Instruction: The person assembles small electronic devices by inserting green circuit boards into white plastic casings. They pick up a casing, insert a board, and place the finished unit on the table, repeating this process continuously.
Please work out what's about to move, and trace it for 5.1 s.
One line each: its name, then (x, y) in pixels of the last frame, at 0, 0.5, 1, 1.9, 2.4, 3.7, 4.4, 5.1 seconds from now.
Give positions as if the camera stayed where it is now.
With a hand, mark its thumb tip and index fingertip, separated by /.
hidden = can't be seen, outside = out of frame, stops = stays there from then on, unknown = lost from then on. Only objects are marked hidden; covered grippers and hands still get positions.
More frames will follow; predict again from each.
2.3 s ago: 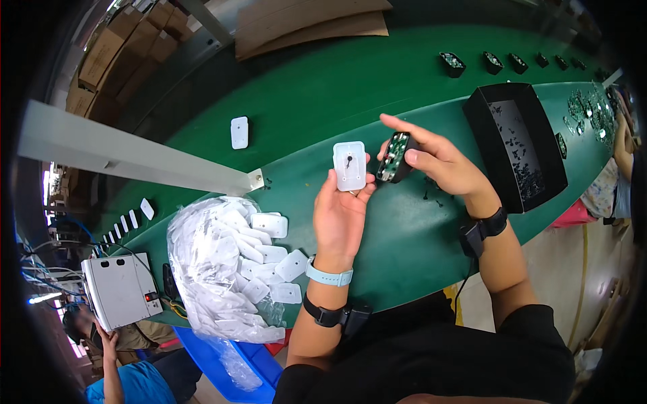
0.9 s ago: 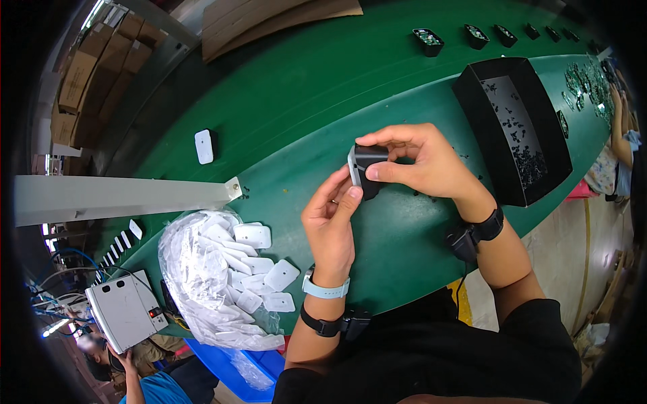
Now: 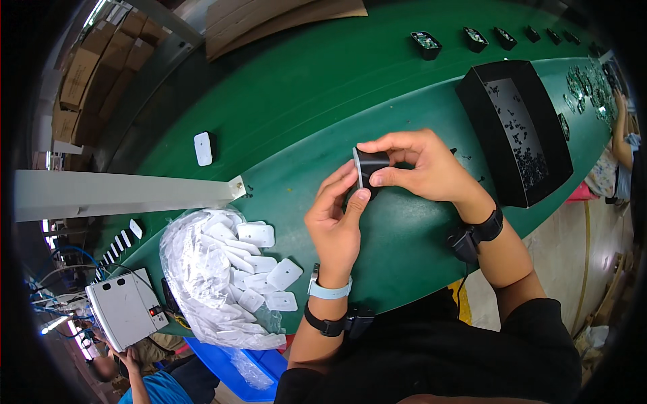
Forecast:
white plastic cover: (357, 172) (350, 177) (346, 177) (360, 187) (357, 202) (259, 121) (244, 141) (244, 141)
black housing with circuit board: (373, 168) (372, 170) (368, 167) (362, 167) (359, 184) (284, 101) hidden hidden
white plastic cover: (281, 301) (281, 301) (281, 301) (281, 301) (281, 301) (281, 301) (299, 279) (322, 165)
left hand: (365, 193)/(356, 170) (362, 196)/(354, 180) (358, 192)/(345, 169) (353, 191)/(336, 166) (343, 200)/(330, 183) (321, 255)/(304, 252) (289, 288)/(292, 279) (336, 176)/(322, 160)
right hand: (374, 179)/(361, 150) (373, 186)/(358, 150) (375, 182)/(360, 149) (372, 193)/(373, 159) (368, 205)/(366, 175) (283, 100)/(280, 93) (434, 192)/(433, 190) (417, 189)/(423, 185)

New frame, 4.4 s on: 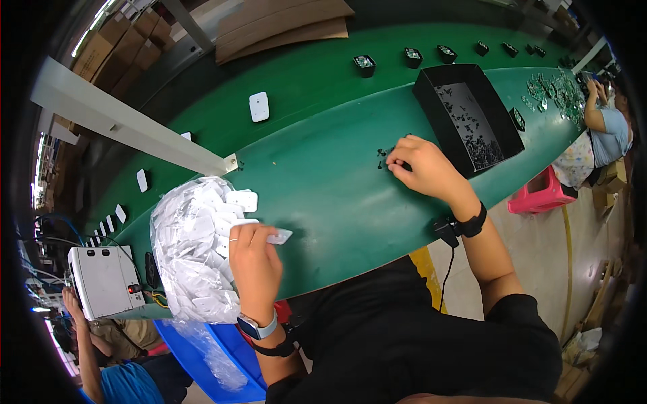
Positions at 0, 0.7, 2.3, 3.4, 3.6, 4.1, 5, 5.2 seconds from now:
white plastic cover: (278, 236) (305, 135) (325, 140) (322, 140) (322, 139) (321, 140) stops
left hand: (269, 245)/(272, 234) (316, 149)/(306, 135) (328, 153)/(321, 134) (324, 147)/(321, 137) stops
right hand: (397, 167)/(397, 166) (382, 164)/(387, 161) (332, 143)/(335, 135) (328, 136)/(327, 131) (329, 133)/(326, 132) (329, 135)/(322, 140) (326, 145)/(324, 143) (328, 143)/(326, 140)

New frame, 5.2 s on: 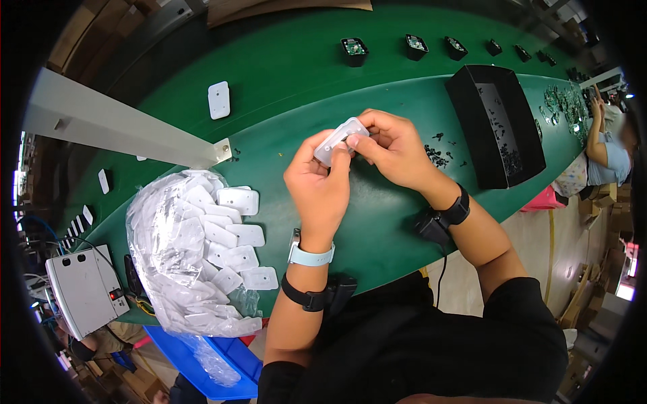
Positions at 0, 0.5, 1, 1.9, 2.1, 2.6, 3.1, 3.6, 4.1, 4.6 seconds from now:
white plastic cover: (341, 140) (340, 142) (310, 127) (316, 141) (321, 139) (319, 133) (339, 136) (347, 137) (325, 118) (276, 78)
black housing with circuit board: (354, 50) (354, 50) (342, 48) (377, 150) (368, 146) (373, 128) (373, 122) (368, 126) (312, 92) (277, 74)
small black plastic button: hidden hidden (309, 123) (319, 135) (323, 132) (321, 125) (344, 125) hidden hidden hidden
left hand: (343, 144)/(338, 132) (342, 144)/(339, 133) (305, 128)/(309, 121) (311, 140)/(314, 129) (315, 138)/(320, 130) (299, 136)/(322, 122) (333, 143)/(336, 122) (350, 155)/(345, 130) (340, 142)/(313, 126) (336, 140)/(317, 126)
right hand: (351, 139)/(346, 134) (351, 146)/(345, 138) (337, 58)/(349, 38) (381, 172)/(355, 125) (377, 166)/(364, 130) (376, 131)/(369, 111) (367, 136)/(368, 114) (368, 141)/(363, 114) (322, 123)/(319, 94) (279, 78)/(277, 61)

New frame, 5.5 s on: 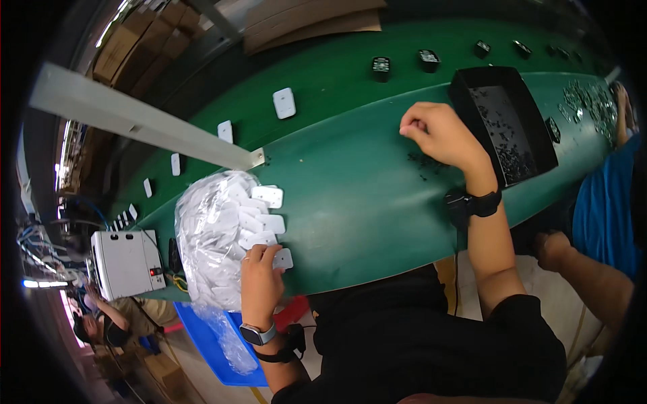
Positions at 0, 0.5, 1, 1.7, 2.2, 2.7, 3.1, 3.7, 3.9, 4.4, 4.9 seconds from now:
white plastic cover: (280, 260) (286, 239) (358, 147) (361, 152) (350, 146) (331, 133) (331, 133) (353, 137) (357, 139) (357, 140) (350, 134)
black housing with circuit board: (381, 68) (381, 68) (381, 68) (381, 68) (381, 68) (371, 79) (366, 127) (365, 127) (365, 131) (365, 134) (358, 125)
small black plastic button: hidden hidden (386, 143) (365, 148) (353, 143) (331, 129) (328, 128) (353, 132) hidden hidden hidden
left hand: (280, 273)/(279, 250) (295, 246)/(290, 236) (365, 156)/(357, 137) (370, 160)/(362, 143) (346, 146)/(350, 142) (319, 139)/(333, 127) (315, 140)/(330, 121) (347, 145)/(349, 125) (355, 151)/(357, 129) (365, 155)/(359, 134) (359, 148)/(347, 129)
right hand: (409, 129)/(411, 128) (419, 151)/(420, 153) (396, 147)/(397, 141) (374, 148)/(375, 138) (374, 111)/(378, 97) (371, 87)/(373, 77) (373, 126)/(366, 108) (366, 127)/(363, 111) (367, 133)/(365, 115) (366, 140)/(361, 124) (362, 137)/(358, 117)

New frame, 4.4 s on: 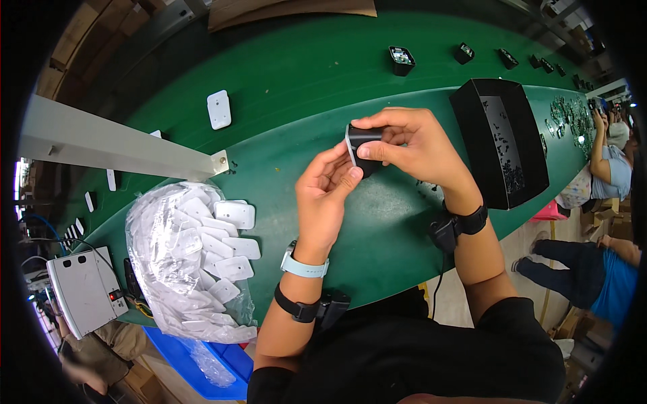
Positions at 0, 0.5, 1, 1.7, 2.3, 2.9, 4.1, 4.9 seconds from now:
white plastic cover: (350, 149) (338, 142) (292, 87) (268, 92) stops
black housing with circuit board: (366, 146) (356, 131) (308, 79) hidden hidden hidden hidden hidden
white plastic cover: (234, 269) (234, 269) (234, 269) (234, 269) (225, 265) (303, 181) (335, 156) (337, 161)
left hand: (359, 169)/(350, 141) (351, 158)/(337, 134) (332, 152)/(297, 134) (313, 171)/(295, 158) (241, 267)/(212, 257) (307, 182)/(296, 163) (336, 167)/(335, 140) (339, 164)/(336, 145)
right hand: (363, 151)/(356, 129) (355, 145)/(350, 119) (301, 80)/(298, 69) (347, 130)/(348, 123) (423, 157)/(424, 156) (414, 165)/(415, 163) (357, 161)/(357, 153) (348, 161)/(356, 137)

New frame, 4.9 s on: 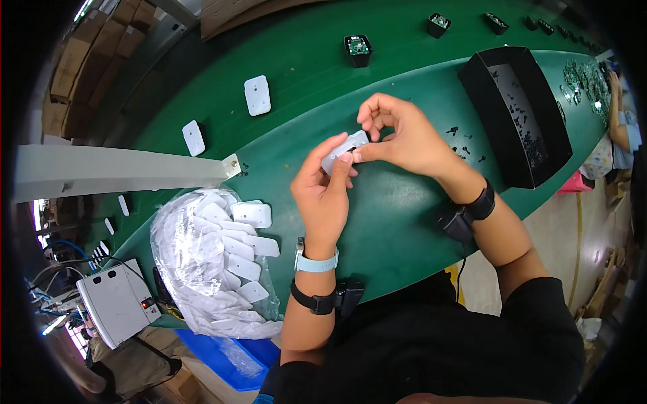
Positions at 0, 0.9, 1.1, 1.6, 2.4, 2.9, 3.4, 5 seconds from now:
white plastic cover: (345, 151) (347, 151) (345, 153) (309, 142) (324, 140) (349, 147) (353, 152) (322, 118)
black housing with circuit board: (357, 49) (357, 49) (357, 49) (342, 51) (378, 123) (368, 143) (369, 148) (340, 117)
small black plastic button: (351, 150) (353, 150) (341, 145) (312, 132) (323, 132) hidden hidden hidden
left hand: (347, 154)/(342, 136) (348, 154)/(346, 137) (349, 155)/(345, 141) (312, 140)/(320, 130) (305, 143)/(323, 119) (345, 154)/(342, 128) (357, 161)/(349, 135) (328, 136)/(315, 123)
right hand: (356, 151)/(361, 125) (363, 146)/(356, 134) (360, 152)/(354, 136) (335, 53)/(343, 40) (380, 124)/(368, 93) (365, 144)/(362, 122) (365, 149)/(361, 129) (333, 119)/(321, 94)

